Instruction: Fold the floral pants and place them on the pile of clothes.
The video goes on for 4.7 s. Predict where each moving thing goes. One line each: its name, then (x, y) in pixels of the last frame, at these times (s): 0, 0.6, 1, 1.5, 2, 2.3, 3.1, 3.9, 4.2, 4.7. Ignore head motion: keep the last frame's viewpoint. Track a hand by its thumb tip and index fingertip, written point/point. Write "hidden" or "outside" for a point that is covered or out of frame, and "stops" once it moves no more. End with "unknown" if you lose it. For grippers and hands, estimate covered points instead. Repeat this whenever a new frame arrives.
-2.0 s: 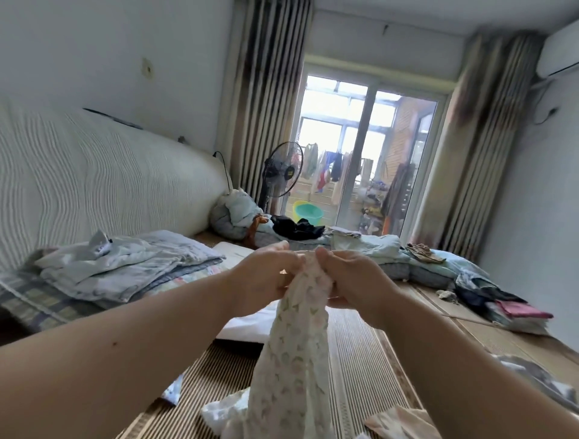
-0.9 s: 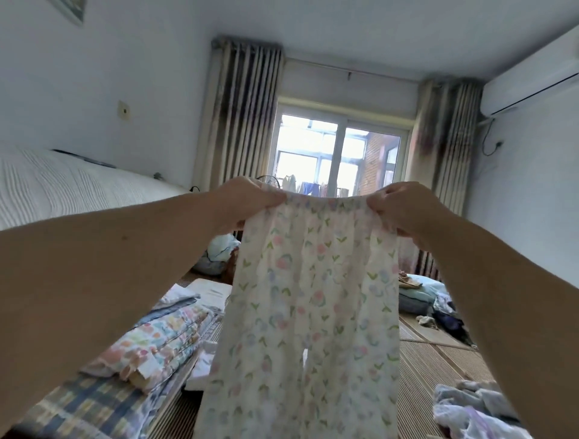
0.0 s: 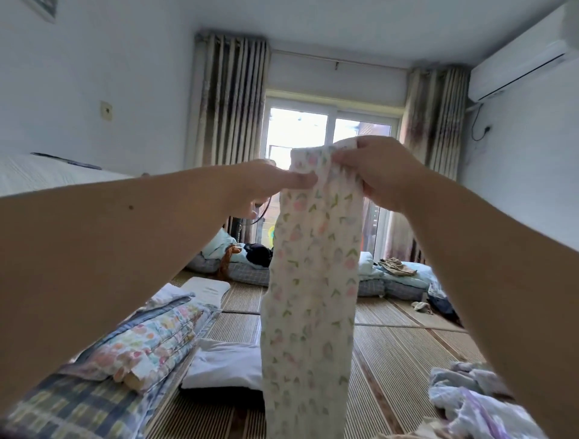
floral pants: (312, 294) (321, 353) (339, 277) (332, 422) outside outside outside outside outside outside
left hand: (321, 184)/(291, 182) (320, 234)/(311, 228) (345, 207)/(339, 215) (312, 427)/(299, 427) outside outside/(295, 437) outside outside outside outside
right hand: (336, 162)/(334, 165) (352, 214)/(353, 215) (376, 201)/(376, 200) (351, 438)/(352, 438) outside outside/(358, 438) outside outside outside outside

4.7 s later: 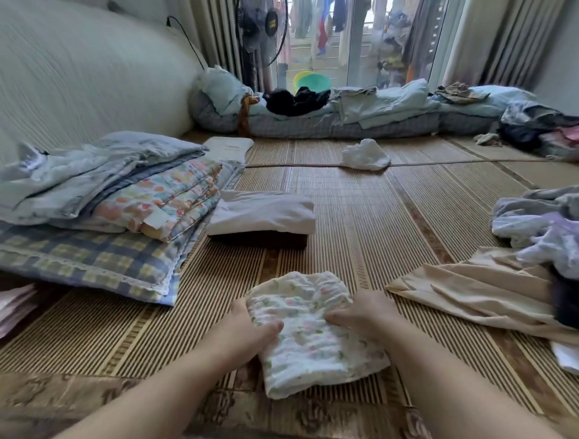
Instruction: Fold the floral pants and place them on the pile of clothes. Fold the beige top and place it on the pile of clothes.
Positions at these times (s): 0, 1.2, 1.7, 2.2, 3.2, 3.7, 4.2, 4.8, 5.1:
floral pants: (310, 333) (275, 205) (265, 205) (254, 201) stops
beige top: (479, 290) (479, 290) (479, 290) (479, 290) (482, 285) (535, 270) (392, 202) (310, 205) (331, 229)
left hand: (283, 319)/(253, 299) (240, 196)/(242, 166) (260, 209)/(243, 195) (342, 258)/(336, 210) (509, 310)/(507, 308) (570, 198)/(556, 203) (433, 8)/(423, 32) (240, 38)/(236, 58) (205, 105)/(210, 123)
right hand: (322, 316)/(350, 316) (295, 207)/(293, 176) (269, 214)/(282, 186) (328, 257)/(340, 209) outside outside (447, 262)/(453, 244) (394, 218)/(392, 242) (444, 118)/(439, 136)

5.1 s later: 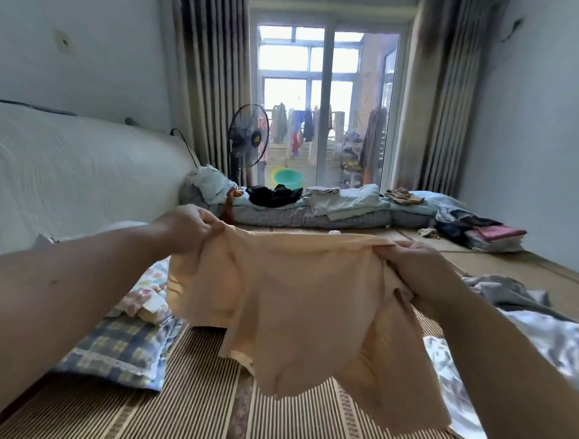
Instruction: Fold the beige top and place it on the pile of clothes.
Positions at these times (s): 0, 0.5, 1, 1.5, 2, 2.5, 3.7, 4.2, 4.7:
beige top: (308, 312) (306, 293) (300, 326) (338, 250) (354, 343) (311, 399) (321, 265) (342, 287) (339, 272)
left hand: (223, 226)/(225, 237) (246, 226)/(245, 244) (280, 230)/(277, 239) (316, 388)/(279, 314) (304, 338)/(306, 342) (304, 301)/(307, 306) (217, 150)/(221, 150) unknown
right hand: (368, 247)/(364, 258) (353, 212)/(350, 221) (294, 247)/(296, 255) (359, 155)/(350, 163) (388, 284)/(384, 285) (346, 370)/(337, 381) (448, 136)/(436, 138) (472, 136)/(470, 137) (443, 119)/(433, 155)

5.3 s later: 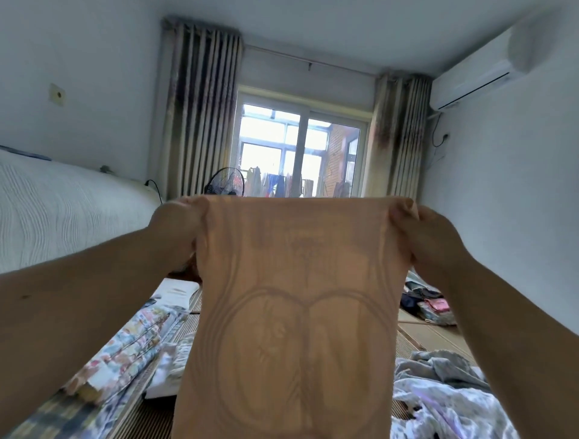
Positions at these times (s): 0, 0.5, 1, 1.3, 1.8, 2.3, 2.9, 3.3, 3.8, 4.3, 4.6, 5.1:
beige top: (294, 321) (305, 334) (329, 332) (324, 327) (352, 330) (321, 332) (339, 301) (332, 320) outside outside stops
left hand: (204, 199)/(212, 205) (294, 200)/(297, 209) (336, 234)/(336, 230) (328, 339)/(298, 224) (325, 236)/(320, 235) (318, 207)/(312, 202) (327, 224)/(330, 228) unknown
right hand: (389, 204)/(382, 213) (368, 181)/(357, 196) (312, 235)/(301, 242) (345, 209)/(342, 226) (380, 224)/(388, 236) (380, 210)/(389, 209) (367, 228)/(374, 226) (355, 290)/(359, 288) outside outside outside outside

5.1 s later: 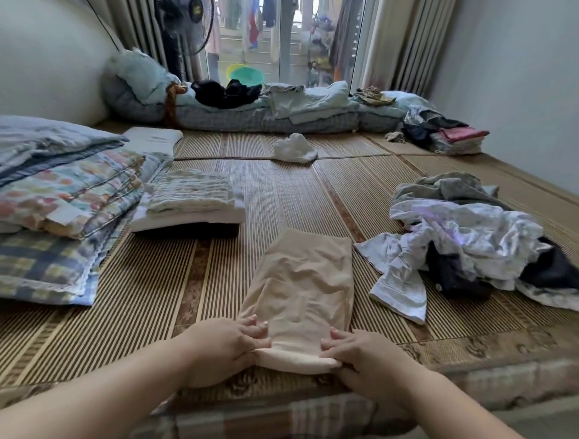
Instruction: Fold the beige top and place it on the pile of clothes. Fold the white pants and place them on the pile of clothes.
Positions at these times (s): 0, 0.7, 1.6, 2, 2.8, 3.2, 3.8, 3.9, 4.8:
beige top: (299, 303) (300, 294) (304, 300) (255, 228) (194, 196) (187, 191) stops
white pants: (396, 270) (396, 270) (396, 270) (396, 270) (396, 270) (396, 270) (390, 265) (391, 270) (312, 278)
left hand: (266, 350)/(280, 335) (278, 222)/(273, 235) (275, 296)/(291, 268) (223, 233)/(229, 199) (168, 192)/(168, 183) (242, 201)/(241, 173) (401, 294)/(400, 261) (405, 293)/(397, 265) (309, 250)/(316, 249)
right hand: (331, 361)/(315, 357) (340, 242)/(340, 253) (323, 288)/(319, 269) (283, 211)/(274, 180) (210, 183)/(217, 171) (238, 197)/(245, 162) (420, 284)/(413, 267) (433, 281)/(420, 267) (362, 260)/(355, 264)

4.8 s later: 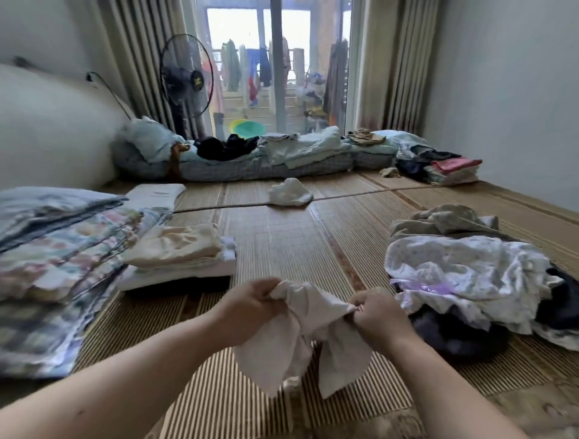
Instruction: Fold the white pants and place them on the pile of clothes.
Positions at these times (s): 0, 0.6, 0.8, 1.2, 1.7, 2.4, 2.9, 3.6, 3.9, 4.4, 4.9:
white pants: (303, 330) (220, 320) (174, 326) (193, 319) (207, 333) (201, 328) (157, 165) (190, 199) (165, 192) (199, 184) (272, 224)
left hand: (287, 304)/(295, 302) (191, 319)/(174, 276) (228, 351)/(216, 280) (178, 296)/(175, 268) (190, 320)/(167, 252) (158, 283)/(170, 292) outside/(39, 23) outside outside (115, 11)/(119, 24) (238, 85)/(238, 94)
right hand: (350, 309)/(344, 314) (224, 295)/(233, 288) (214, 296)/(210, 287) (191, 354)/(205, 296) (199, 299)/(194, 305) (273, 304)/(265, 314) (236, 0)/outside outside outside outside (296, 35)/(293, 38)

